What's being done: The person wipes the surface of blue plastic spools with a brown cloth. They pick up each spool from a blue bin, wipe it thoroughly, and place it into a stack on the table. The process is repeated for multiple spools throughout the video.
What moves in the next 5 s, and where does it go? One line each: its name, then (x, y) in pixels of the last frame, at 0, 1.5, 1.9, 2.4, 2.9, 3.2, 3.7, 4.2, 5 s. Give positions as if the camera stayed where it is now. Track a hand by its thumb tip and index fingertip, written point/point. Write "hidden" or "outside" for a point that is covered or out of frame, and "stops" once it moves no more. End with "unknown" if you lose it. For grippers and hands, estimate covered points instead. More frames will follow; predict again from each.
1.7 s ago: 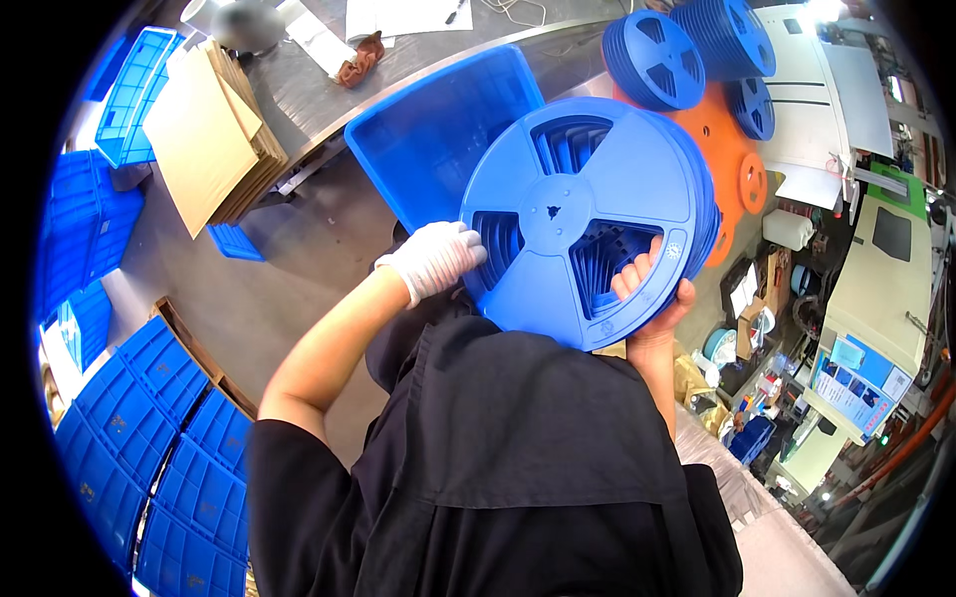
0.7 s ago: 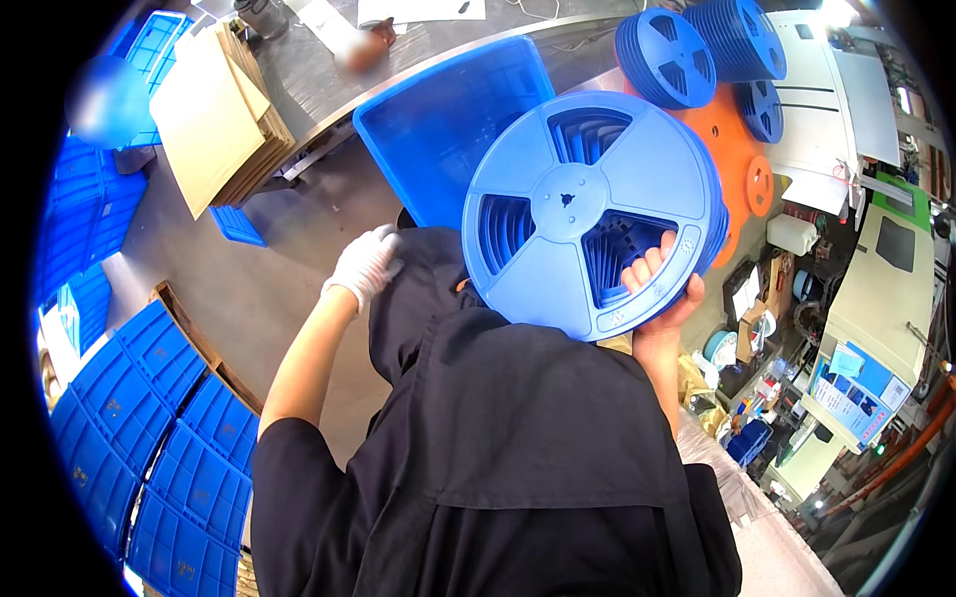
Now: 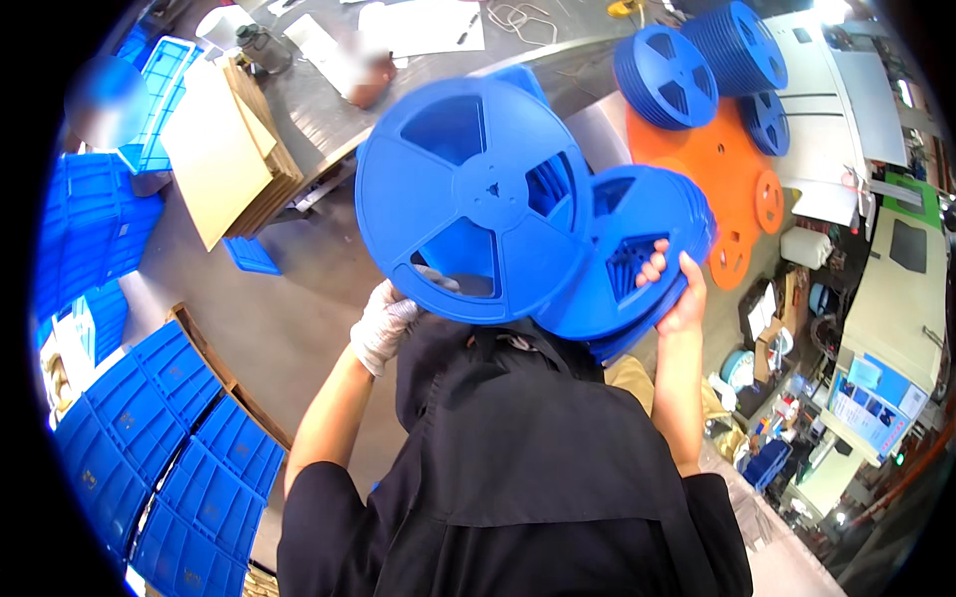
stack of blue plastic spools: (621, 255) (613, 288) (616, 280) (592, 304) (622, 314) (616, 312) (594, 298) (569, 262) (565, 278)
blue plastic spool: (481, 197) (538, 187) (535, 188) (535, 188) (527, 191) (532, 187) (527, 190) stops
blue plastic spool: hidden (601, 287) (609, 277) (587, 302) (616, 308) (612, 307) (585, 298) (568, 258) (537, 251)
large blue plastic bin: (463, 161) (463, 161) (463, 161) (463, 161) (500, 185) (506, 178) (481, 181) (455, 150) (455, 150)
left hand: (423, 303)/(436, 275) (544, 201)/(531, 197) (524, 222)/(518, 211) (552, 192)/(544, 182) (589, 210)/(570, 216) (584, 191)/(562, 187) (594, 237)/(596, 245) (462, 227)/(472, 226) (438, 290)/(457, 278)
right hand: (685, 254)/(660, 243) (665, 318)/(646, 312) (684, 311)/(666, 307) (667, 327)/(648, 323) (684, 338)/(667, 334) (681, 337)/(663, 333) (662, 316)/(642, 316) (654, 277)/(633, 276) (637, 245)/(607, 232)

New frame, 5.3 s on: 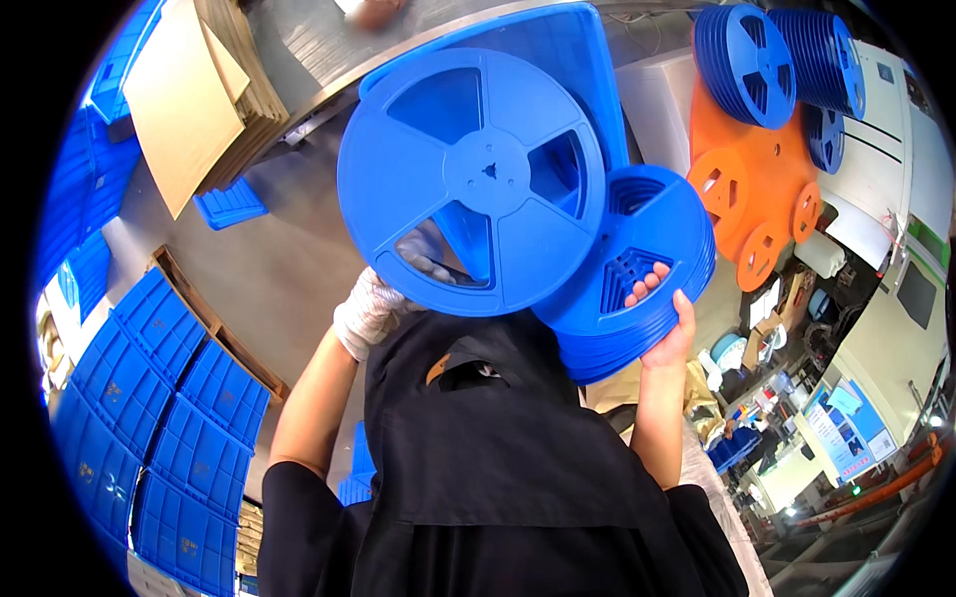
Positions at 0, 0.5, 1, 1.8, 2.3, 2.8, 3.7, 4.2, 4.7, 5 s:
stack of blue plastic spools: (623, 269) (615, 283) (643, 296) (648, 290) (626, 280) (602, 258) (621, 284) (618, 295) (591, 279) (564, 257)
blue plastic spool: (478, 179) (501, 195) (496, 164) (552, 136) (552, 136) (552, 136) hidden hidden hidden hidden
blue plastic spool: hidden hidden (639, 286) (645, 282) (620, 266) (594, 238) (508, 180) (554, 144) (553, 132) (553, 132)
blue plastic spool: hidden hidden hidden hidden hidden hidden (608, 271) (605, 288) (576, 273) (549, 253)
brown cloth: (376, 12) (376, 12) (376, 12) (376, 12) (376, 12) (376, 12) (376, 12) (376, 12) (376, 12) (396, 9)
left hand: (412, 296)/(425, 265) (425, 294)/(442, 272) (504, 208)/(499, 191) (572, 171)/(564, 158) (559, 236)/(559, 207) (487, 291)/(511, 272) (472, 258)/(472, 238) (565, 184)/(553, 171) (404, 21)/(392, 1) (383, 31)/(379, 22)
right hand: (680, 292)/(658, 264) (661, 315)/(646, 291) (713, 342)/(691, 331) (721, 340)/(697, 330) (715, 319)/(688, 315) (708, 275)/(670, 259) (680, 313)/(660, 301) (661, 325)/(646, 317) (640, 320)/(624, 309) (619, 300)/(599, 291)

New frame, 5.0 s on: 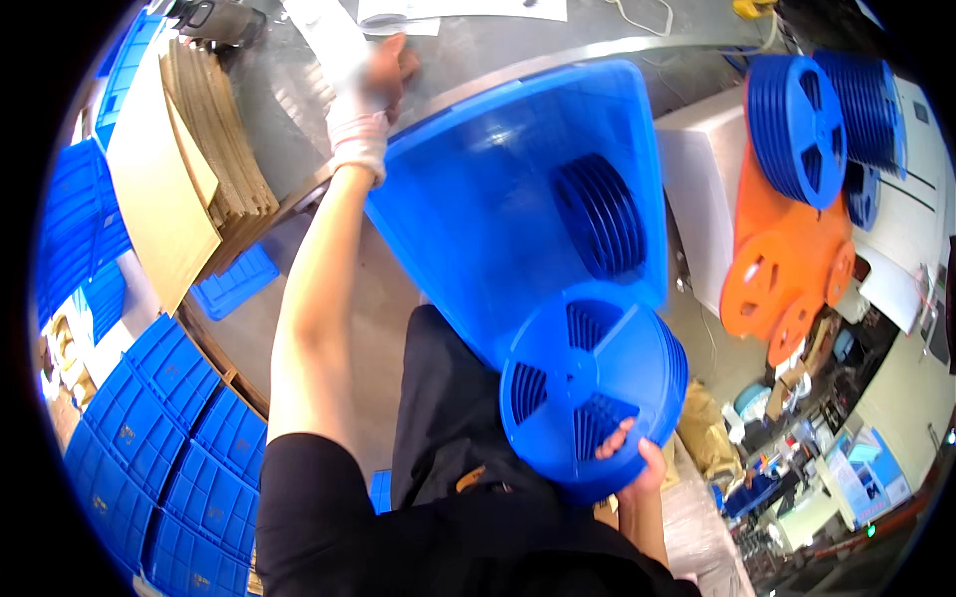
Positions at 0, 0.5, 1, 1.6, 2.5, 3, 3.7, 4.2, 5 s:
stack of blue plastic spools: (590, 388) (625, 417) (656, 440) (658, 440) (653, 417) (656, 409) (679, 410) (684, 408) (674, 408)
blue plastic spool: (574, 379) (613, 408) (650, 426) (652, 423) (508, 323) (568, 253) (596, 234) (596, 234) hidden
blue plastic spool: hidden hidden hidden hidden (641, 411) (653, 407) (678, 409) (683, 399) (543, 396)
brown cloth: (388, 72) (551, 380) (578, 436) (557, 437) (480, 401) (575, 294) (579, 261) (604, 378) (482, 438)
left hand: (375, 100)/(370, 88) (569, 420)/(560, 381) (551, 468)/(562, 454) (529, 464)/(559, 456) (443, 410)/(435, 367) (564, 276)/(546, 260) (567, 255)/(553, 235) (563, 425)/(592, 418) (463, 435)/(466, 402)
right hand: (645, 441)/(625, 423) (726, 477)/(694, 469) (753, 479)/(725, 477) (770, 455)/(743, 455) (699, 439)/(684, 425) (683, 447)/(668, 436) (722, 453)/(696, 447) (765, 454)/(743, 453) (712, 428)/(693, 416)

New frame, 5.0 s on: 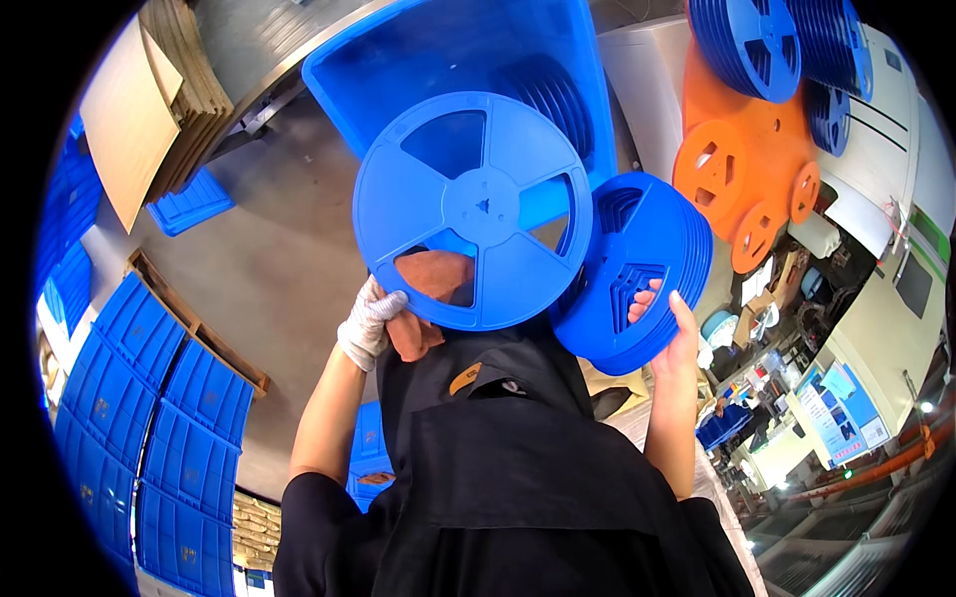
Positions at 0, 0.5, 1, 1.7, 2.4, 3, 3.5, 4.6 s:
stack of blue plastic spools: (632, 272) (611, 282) (634, 275) (625, 258) (623, 266) (605, 265) (606, 270) (616, 253)
blue plastic spool: (476, 209) (494, 159) (553, 123) (553, 123) hidden hidden hidden hidden
blue plastic spool: (615, 261) (597, 273) (624, 272) (620, 245) (449, 177) (469, 182) (435, 184) (530, 120)
brown cloth: (424, 296) (481, 217) (523, 152) (558, 235) (414, 259) (426, 264) (417, 252) (475, 186)
left hand: (405, 296)/(409, 267) (483, 201)/(480, 187) (522, 137)/(513, 133) (508, 285)/(535, 272) (401, 274)/(402, 248) (411, 274)/(415, 246) (411, 259)/(403, 234) (464, 257)/(483, 236)
right hand: (675, 292)/(653, 282) (660, 313)/(632, 309) (705, 321)/(673, 318) (728, 298)/(702, 293) (674, 277)/(649, 278) (673, 283)/(641, 281) (666, 289)/(636, 288) (713, 305)/(686, 296)

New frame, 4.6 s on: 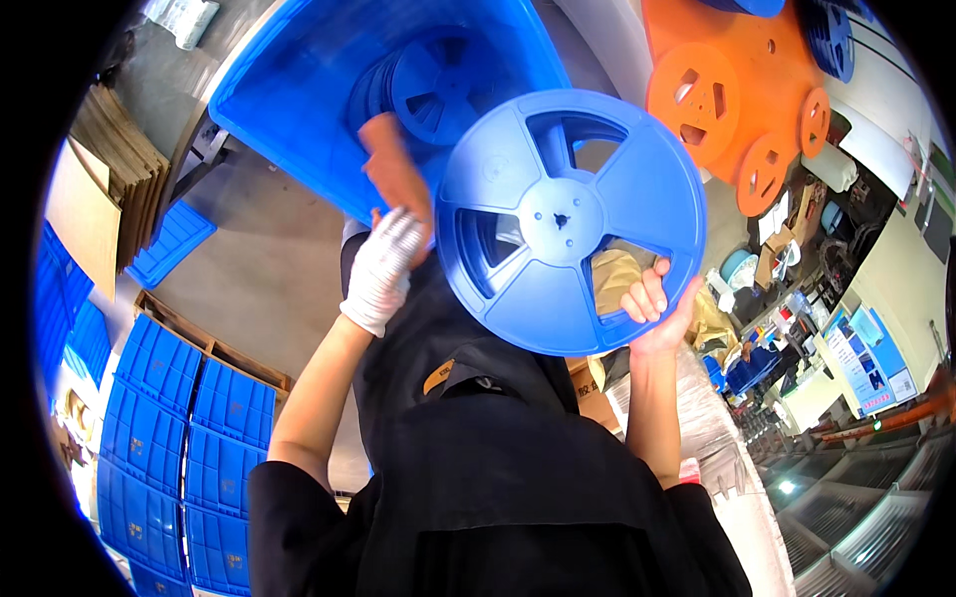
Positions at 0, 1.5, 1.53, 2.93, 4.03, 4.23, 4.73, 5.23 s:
stack of blue plastic spools: (571, 222) (578, 231) (580, 230) (611, 218) (546, 207) (541, 210) (429, 176) (448, 110)
blue plastic spool: (563, 221) (441, 101) (441, 97) (400, 94) hidden hidden hidden hidden
blue plastic spool: hidden (559, 228) (560, 229) (421, 166) (433, 93) (433, 93) hidden hidden
brown cloth: (397, 176) (422, 150) (416, 148) (390, 258) (474, 187) (465, 190) (418, 276) (430, 199)
left hand: (403, 254)/(416, 229) (410, 158)/(411, 147) (405, 160)/(405, 149) (368, 269)/(376, 244) (413, 265)/(442, 240) (417, 260)/(440, 237) (394, 258)/(402, 241) (413, 188)/(414, 176)
right hand: (702, 275)/(664, 267) (667, 267)/(620, 255) (673, 271)/(626, 256) (642, 250)/(630, 242) (670, 248)/(644, 258) (669, 239)/(642, 241) (676, 253)/(635, 234) (643, 240)/(602, 230)

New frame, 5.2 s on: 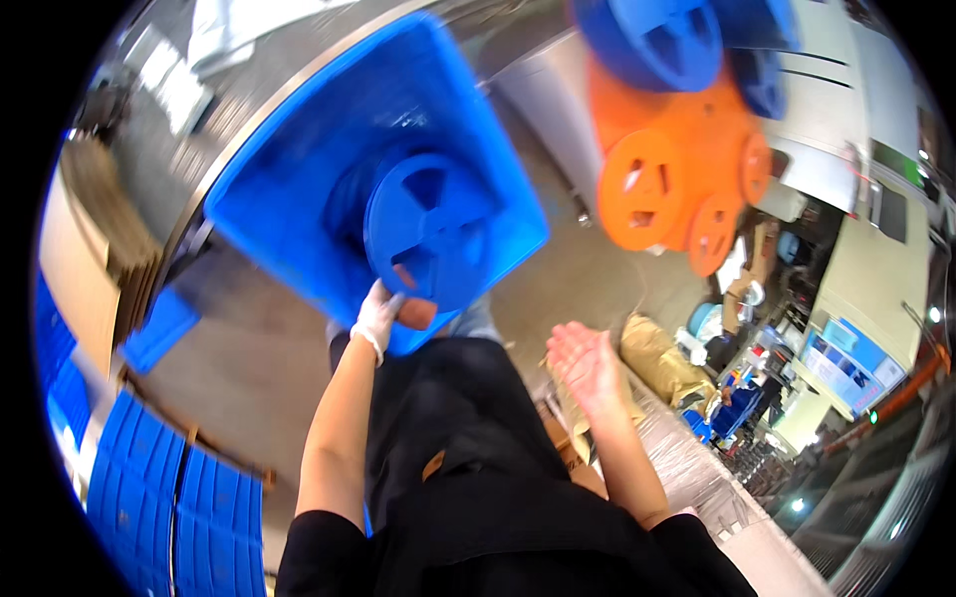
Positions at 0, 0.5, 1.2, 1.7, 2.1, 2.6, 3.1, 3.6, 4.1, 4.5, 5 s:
stack of blue plastic spools: (433, 230) (448, 164) (448, 164) hidden hidden hidden hidden hidden hidden hidden hidden
stack of blue plastic spools: (651, 36) (651, 36) (651, 63) (552, 326) (492, 395) (554, 412) (587, 430) (588, 462) (638, 429) (601, 411) (619, 421)
blue plastic spool: (668, 30) (668, 30) (676, 67) (540, 328) (470, 390) (537, 380) (589, 409) (568, 431) (416, 396) (393, 325) (436, 240)
brown cloth: (412, 303) (394, 358) (397, 353) (333, 265) (460, 298) (414, 420) (264, 465) (326, 456) (368, 484) (377, 419) (396, 309)
left hand: (396, 293)/(396, 282) (387, 370)/(385, 355) (394, 368)/(392, 351) (343, 331)/(336, 301) (437, 395)/(461, 364) (375, 480)/(396, 468) (283, 464)/(279, 463) (365, 480)/(395, 482) (314, 458)/(333, 427) (326, 390)/(337, 372) (386, 309)/(377, 283)
right hand: (608, 327)/(571, 323) (630, 83)/(663, 61) (620, 119)/(630, 103) (707, 358)/(676, 351) (648, 434)/(609, 431) (715, 446)/(685, 447) (733, 525)/(708, 519) (745, 547)/(712, 541) (714, 440)/(686, 437) (676, 417)/(652, 418) (684, 438)/(656, 441)

